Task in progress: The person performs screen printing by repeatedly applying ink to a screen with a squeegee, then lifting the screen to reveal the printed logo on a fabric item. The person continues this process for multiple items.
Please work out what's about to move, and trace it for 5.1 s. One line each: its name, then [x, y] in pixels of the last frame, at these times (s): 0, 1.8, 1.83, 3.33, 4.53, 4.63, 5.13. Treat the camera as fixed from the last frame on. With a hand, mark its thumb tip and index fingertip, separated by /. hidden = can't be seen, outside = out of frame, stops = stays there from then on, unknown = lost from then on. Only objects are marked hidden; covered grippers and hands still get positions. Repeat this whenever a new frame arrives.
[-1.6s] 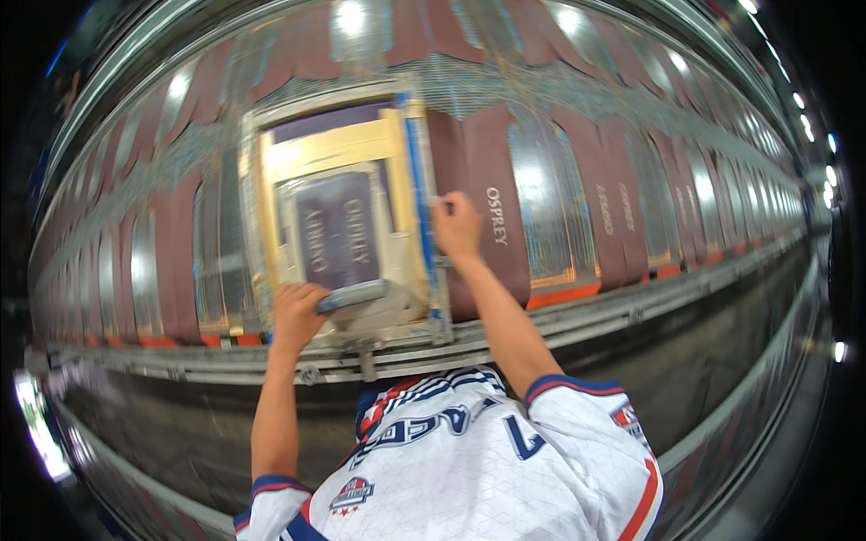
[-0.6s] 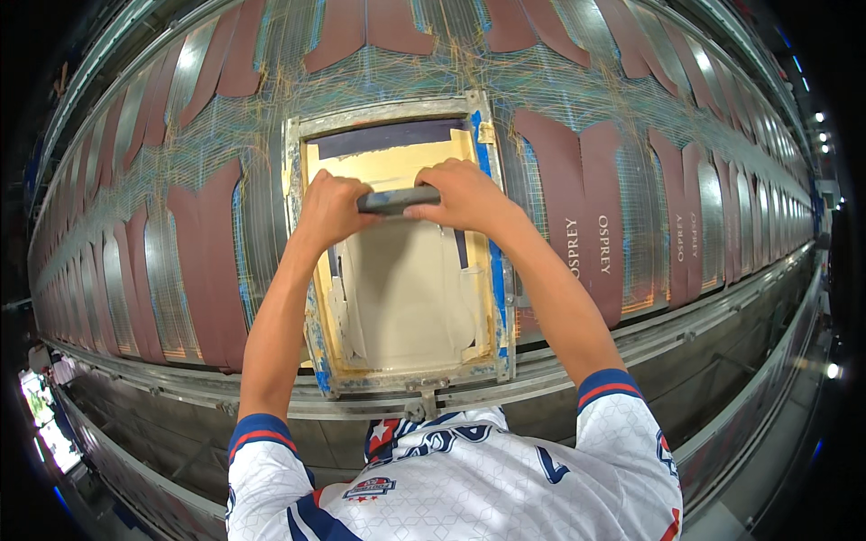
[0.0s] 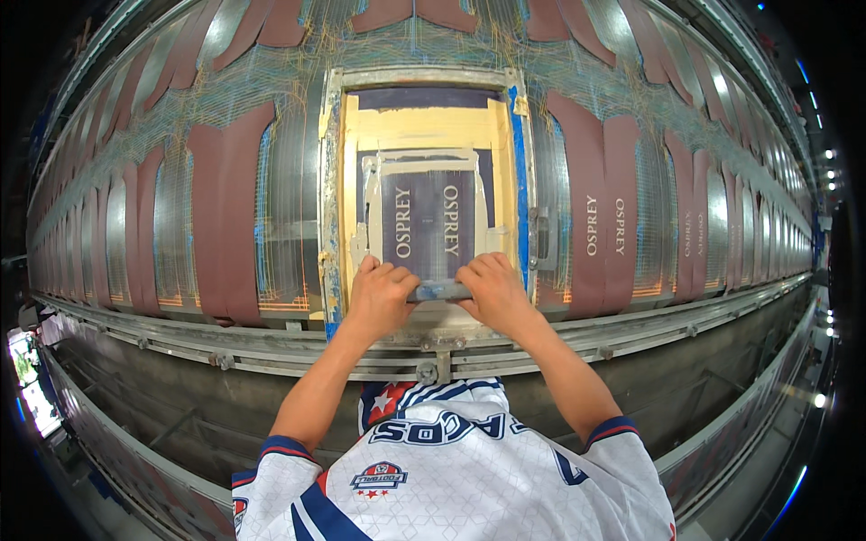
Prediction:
screen printing frame: [426, 210] [297, 210] [269, 216] [266, 209] stops
gray-handled squeegee: [436, 291] [296, 295] [266, 295] [258, 260] [224, 315] [222, 317] [219, 321]
left hand: [411, 300]/[415, 285] [272, 306]/[272, 291] [259, 305]/[258, 291] [242, 266]/[241, 257] [210, 317]/[216, 301] stops
right hand: [461, 300]/[461, 281] [399, 194]/[408, 200] [380, 193]/[389, 199] outside [508, 361]/[514, 364] [508, 364]/[512, 366] [510, 369]/[514, 368]

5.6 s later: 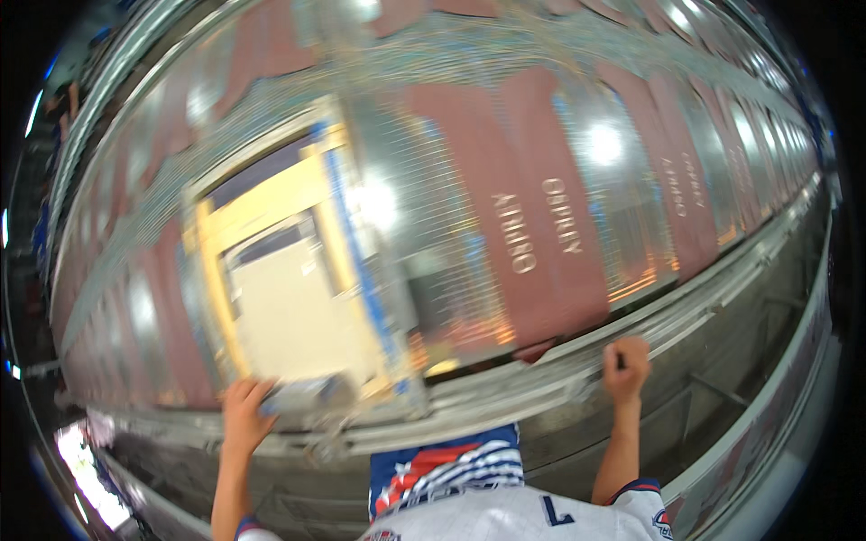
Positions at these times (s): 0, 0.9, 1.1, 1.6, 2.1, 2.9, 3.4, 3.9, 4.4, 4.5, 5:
screen printing frame: [291, 277] [291, 277] [291, 277] [291, 277] [291, 277] [290, 280] [190, 317] [199, 309] stops
gray-handled squeegee: [300, 398] [266, 235] [279, 275] [286, 285] [289, 292] [305, 379] [209, 390] [197, 350] [174, 285] [177, 296] [189, 331]
left hand: [271, 414]/[270, 390] [254, 256]/[249, 242] [266, 299]/[261, 283] [271, 306]/[264, 294] [276, 312]/[268, 300] [287, 393]/[280, 378] [203, 400]/[196, 393] [191, 360]/[183, 350] [175, 300]/[169, 286] [177, 310]/[171, 298] [188, 343]/[181, 330]
right hand: [612, 348]/[614, 348] [292, 240]/[292, 223] [308, 283]/[303, 267] [316, 292]/[307, 275] [317, 296]/[310, 280] [393, 219]/[410, 227] [239, 284]/[258, 282] [243, 286]/[259, 278] [184, 292]/[184, 279] [190, 305]/[187, 293] [199, 338]/[196, 326]

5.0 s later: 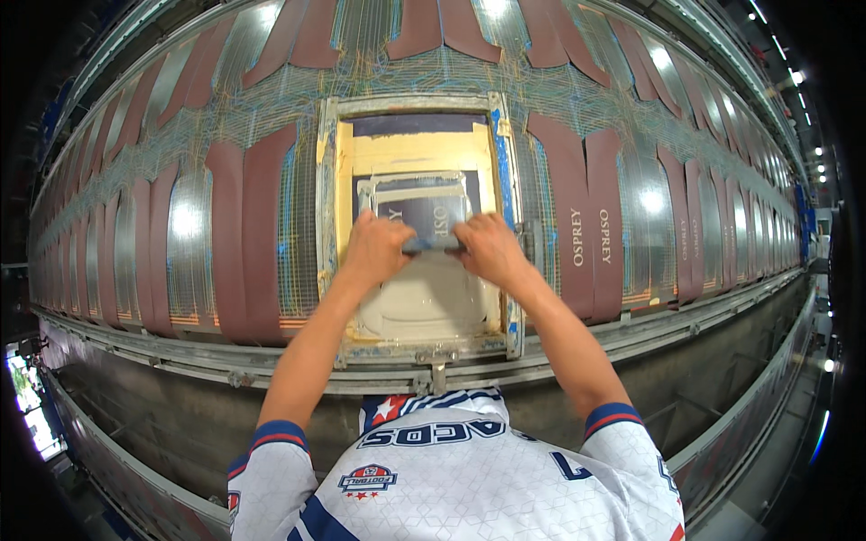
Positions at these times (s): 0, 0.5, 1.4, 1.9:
screen printing frame: [419, 227] [419, 227] [416, 232] [260, 237]
gray-handled squeegee: [432, 243] [425, 188] [435, 311] [259, 316]
left hand: [412, 258]/[412, 240] [411, 206]/[409, 187] [397, 326]/[401, 306] [245, 327]/[241, 316]
right hand: [454, 254]/[460, 240] [447, 204]/[454, 191] [525, 207]/[526, 217] [349, 215]/[358, 221]

